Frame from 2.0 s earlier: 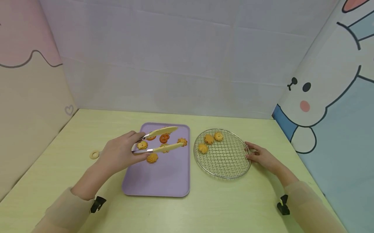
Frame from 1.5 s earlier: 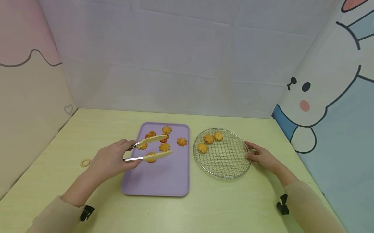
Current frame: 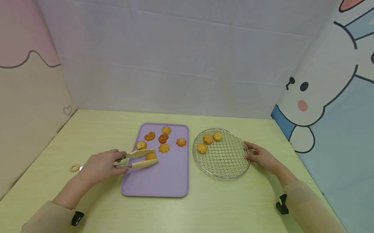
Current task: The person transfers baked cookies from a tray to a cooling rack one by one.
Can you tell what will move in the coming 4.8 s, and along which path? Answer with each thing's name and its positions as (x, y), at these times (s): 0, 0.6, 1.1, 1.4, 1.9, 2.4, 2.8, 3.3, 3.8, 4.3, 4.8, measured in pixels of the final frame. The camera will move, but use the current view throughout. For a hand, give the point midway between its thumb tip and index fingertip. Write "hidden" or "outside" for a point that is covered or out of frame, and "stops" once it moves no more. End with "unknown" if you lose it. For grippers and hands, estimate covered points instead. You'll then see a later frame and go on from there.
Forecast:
yellow-tipped metal tongs: (119, 163) (119, 162) (121, 158) (125, 155) (137, 152) (151, 150) (162, 150) (175, 152) (180, 154) stops
ridged swirl cookie: (151, 157) (152, 157) (155, 153) (159, 151) (171, 148) (184, 148) (194, 150) (204, 154) (206, 157) stops
left hand: (126, 163) (126, 162) (128, 158) (132, 155) (144, 153) (158, 150) (168, 151) (180, 153) (184, 155) stops

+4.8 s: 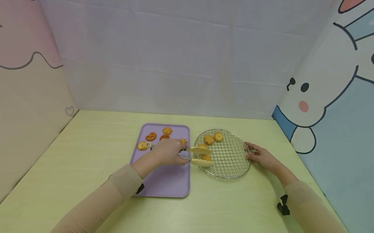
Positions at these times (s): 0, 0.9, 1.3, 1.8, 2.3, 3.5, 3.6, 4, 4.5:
yellow-tipped metal tongs: (182, 153) (166, 145) (158, 142) (145, 143) (131, 144) (107, 145) (108, 145) (110, 143) (113, 139)
left hand: (186, 155) (172, 144) (165, 141) (152, 141) (138, 142) (115, 146) (115, 145) (116, 143) (119, 142)

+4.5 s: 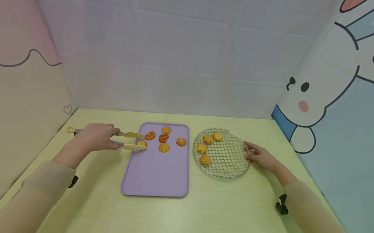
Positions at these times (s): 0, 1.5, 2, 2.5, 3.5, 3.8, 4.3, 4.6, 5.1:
yellow-tipped metal tongs: (112, 138) (112, 137) (114, 135) (123, 133) (158, 134) (167, 137) (179, 139) (185, 140) (190, 141)
round cookie with center hole: (141, 145) (146, 141) (151, 137) (162, 132) (193, 132) (200, 137) (209, 142) (213, 145) (215, 149)
left hand: (117, 141) (119, 139) (123, 138) (132, 134) (164, 135) (172, 138) (185, 140) (190, 143) (194, 144)

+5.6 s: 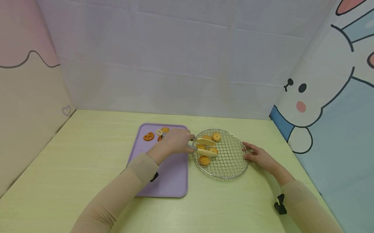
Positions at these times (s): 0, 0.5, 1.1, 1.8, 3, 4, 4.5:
yellow-tipped metal tongs: (189, 142) (187, 142) (181, 141) (166, 140) (138, 150) (133, 153) (133, 153)
left hand: (193, 146) (192, 143) (186, 140) (173, 138) (145, 148) (140, 152) (139, 153)

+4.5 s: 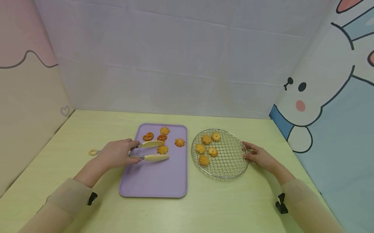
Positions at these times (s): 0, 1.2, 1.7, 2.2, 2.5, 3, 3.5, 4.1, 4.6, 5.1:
yellow-tipped metal tongs: (133, 153) (133, 149) (136, 143) (143, 137) (150, 134) (166, 133) (183, 136) (197, 138) (200, 140) (202, 142)
flower-shaped cookie: (163, 150) (164, 147) (168, 141) (176, 135) (183, 131) (198, 131) (214, 134) (224, 137) (224, 142) (224, 145)
left hand: (139, 153) (139, 149) (142, 144) (150, 137) (157, 134) (171, 133) (188, 136) (201, 138) (204, 139) (205, 143)

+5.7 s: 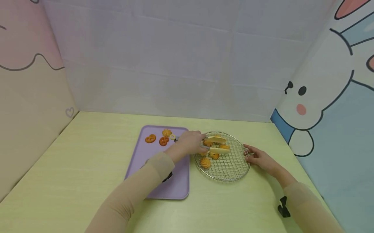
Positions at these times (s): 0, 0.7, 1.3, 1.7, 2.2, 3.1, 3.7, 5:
yellow-tipped metal tongs: (203, 144) (195, 140) (182, 134) (169, 132) (151, 134) (124, 143) (121, 145) (125, 143)
left hand: (206, 144) (199, 139) (186, 134) (175, 130) (156, 133) (130, 141) (127, 144) (130, 142)

